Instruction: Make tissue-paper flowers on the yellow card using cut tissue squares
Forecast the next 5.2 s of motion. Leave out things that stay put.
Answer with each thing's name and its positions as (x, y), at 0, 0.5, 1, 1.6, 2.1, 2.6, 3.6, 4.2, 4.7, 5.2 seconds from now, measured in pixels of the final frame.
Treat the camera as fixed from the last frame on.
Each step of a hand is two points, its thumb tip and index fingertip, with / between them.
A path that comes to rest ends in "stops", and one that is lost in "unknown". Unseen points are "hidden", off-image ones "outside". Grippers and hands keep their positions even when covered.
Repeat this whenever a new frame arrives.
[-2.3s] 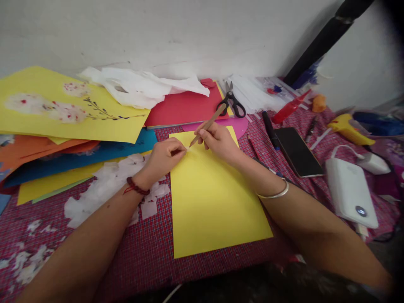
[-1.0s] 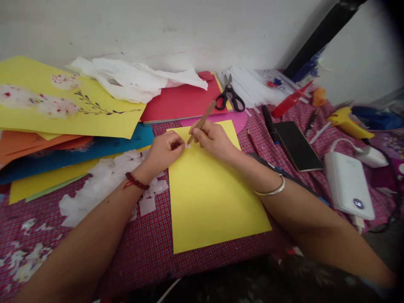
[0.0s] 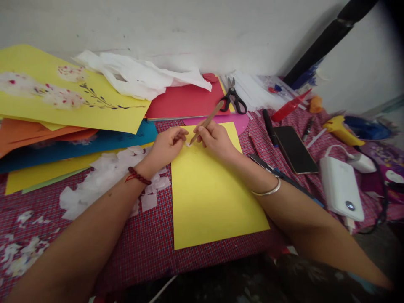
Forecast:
wooden pencil: (206, 123) (207, 124) (206, 124) (205, 125) (209, 123) (212, 121) (230, 130) (220, 151) (220, 152) (228, 146)
white tissue square: hidden hidden hidden hidden hidden hidden hidden hidden (144, 166) (189, 140)
left hand: (182, 142)/(188, 137) (176, 144)/(181, 142) (185, 144)/(185, 142) (180, 139)/(183, 137) (179, 142)/(185, 139) (178, 143)/(186, 145) (154, 131)/(164, 134) (151, 183)/(157, 172) (144, 166)/(138, 165) (187, 138)/(184, 142)
right hand: (198, 127)/(195, 132) (196, 129)/(194, 132) (198, 129)/(195, 132) (195, 132)/(192, 135) (198, 128)/(197, 130) (198, 123)/(199, 130) (211, 129)/(212, 139) (207, 153)/(209, 159) (207, 154)/(209, 160) (214, 147)/(216, 151)

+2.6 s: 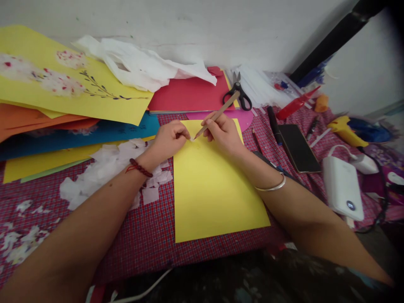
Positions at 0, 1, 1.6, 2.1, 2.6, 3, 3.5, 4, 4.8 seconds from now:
wooden pencil: (217, 115) (238, 124) (224, 147) (224, 147) (233, 141) (239, 114) (224, 117) stops
white tissue square: hidden hidden hidden (149, 163) (195, 135) (200, 137) (202, 139) (199, 137) (203, 139)
left hand: (181, 137)/(189, 140) (157, 123)/(168, 126) (153, 176)/(159, 166) (146, 159)/(140, 158) (190, 132)/(188, 136) (195, 136)/(193, 138) (199, 137)/(194, 143) (188, 136)/(194, 130) (194, 137)/(196, 141)
right hand: (203, 117)/(203, 124) (218, 123)/(218, 133) (210, 148)/(213, 154) (210, 149)/(212, 156) (219, 142)/(219, 146) (222, 113)/(223, 120) (211, 122)/(209, 124) (211, 123)/(208, 125) (211, 119)/(210, 123)

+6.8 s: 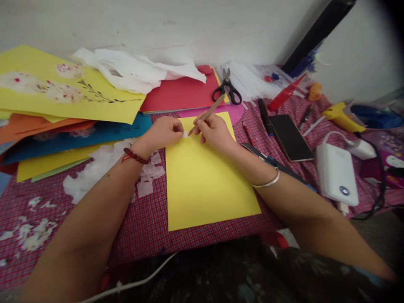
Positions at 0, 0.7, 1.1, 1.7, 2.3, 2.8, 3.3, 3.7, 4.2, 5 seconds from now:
wooden pencil: (206, 115) (209, 115) (205, 117) (215, 116) (207, 126) (201, 127) (206, 123) (207, 123) (206, 123) (195, 134)
white tissue square: hidden hidden hidden hidden (157, 152) (176, 139) (183, 135) (183, 135) stops
left hand: (180, 135)/(182, 137) (179, 133)/(182, 137) (178, 133)/(181, 137) (154, 150)/(158, 147) (153, 153)/(151, 153) (175, 139)/(174, 141) (177, 138)/(180, 135) (181, 138)/(181, 134) (176, 143)/(176, 143) (175, 136)/(180, 136)
right hand: (196, 122)/(194, 124) (199, 122)/(198, 123) (194, 122)/(192, 124) (198, 115)/(200, 121) (196, 129)/(194, 130) (193, 130)/(188, 133) (194, 124)/(191, 125) (193, 124)/(189, 127) (191, 122)/(191, 126) (188, 136)/(184, 140)

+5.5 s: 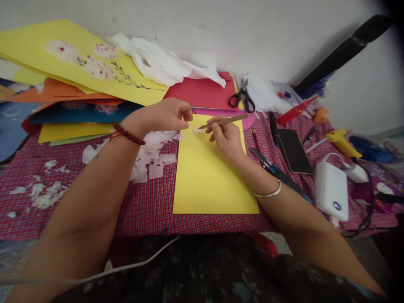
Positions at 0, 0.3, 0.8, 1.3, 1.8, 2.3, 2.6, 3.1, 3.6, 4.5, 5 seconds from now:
wooden pencil: (223, 122) (228, 123) (220, 126) (217, 123) (222, 123) (212, 128) (205, 135) (225, 126) (233, 121) (226, 121) (223, 124)
white tissue square: hidden hidden (191, 124) (193, 133) (197, 132) (196, 131) (193, 130) (198, 131) (198, 131) hidden hidden
white tissue square: hidden hidden hidden hidden hidden hidden hidden hidden (163, 142) (200, 131) (198, 131)
left hand: (185, 126)/(190, 123) (169, 140)/(176, 138) (189, 124)/(186, 124) (194, 133)/(194, 134) (196, 133)/(195, 129) (198, 131)/(197, 128) (188, 129)/(190, 129) (169, 156)/(168, 155) (163, 146)/(156, 145) (199, 134)/(199, 129) (198, 131)/(195, 128)
right hand: (210, 121)/(206, 124) (216, 120)/(214, 124) (208, 125)/(206, 128) (207, 122)/(204, 124) (211, 120)/(207, 125) (204, 131)/(199, 133) (200, 135)/(196, 136) (212, 124)/(210, 130) (218, 118)/(217, 123) (221, 115)/(217, 120) (211, 123)/(209, 125)

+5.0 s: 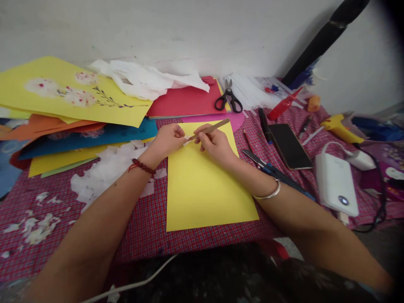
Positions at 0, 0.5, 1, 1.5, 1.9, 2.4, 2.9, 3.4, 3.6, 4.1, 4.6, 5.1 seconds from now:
white tissue square: hidden hidden hidden hidden (159, 167) (172, 141) (173, 148) (173, 147) (175, 145) (185, 143) stops
left hand: (186, 140)/(183, 138) (184, 138)/(185, 141) (181, 134)/(181, 134) (160, 173)/(163, 168) (162, 169)/(157, 167) (176, 140)/(176, 127) (177, 148)/(175, 147) (177, 147)/(178, 145) (177, 147)/(178, 141) (184, 144)/(183, 145) (181, 142)/(182, 142) (182, 141)/(182, 142)

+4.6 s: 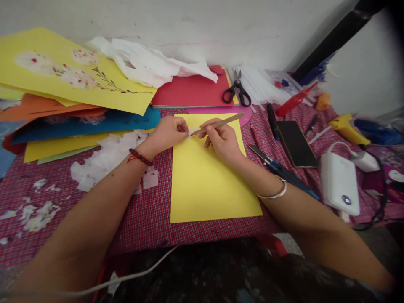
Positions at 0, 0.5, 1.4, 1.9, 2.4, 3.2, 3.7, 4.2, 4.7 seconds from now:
wooden pencil: (217, 125) (224, 123) (201, 139) (220, 125) (215, 127) (222, 121) (221, 123) (221, 123) (224, 120)
white tissue square: hidden hidden hidden hidden hidden hidden hidden (133, 161) (171, 123)
left hand: (186, 134)/(187, 134) (187, 133)/(187, 134) (184, 125)/(185, 130) (163, 142)/(163, 142) (183, 133)/(188, 133) (164, 124)/(164, 124) (147, 189)/(155, 179) (137, 163)/(132, 165) (177, 128)/(171, 125)
right hand: (204, 123)/(201, 128) (208, 120)/(204, 124) (196, 139)/(191, 140) (208, 120)/(207, 127) (201, 126)/(201, 129) (209, 116)/(210, 129) (208, 120)/(209, 130) (208, 118)/(210, 129) (213, 116)/(212, 124)

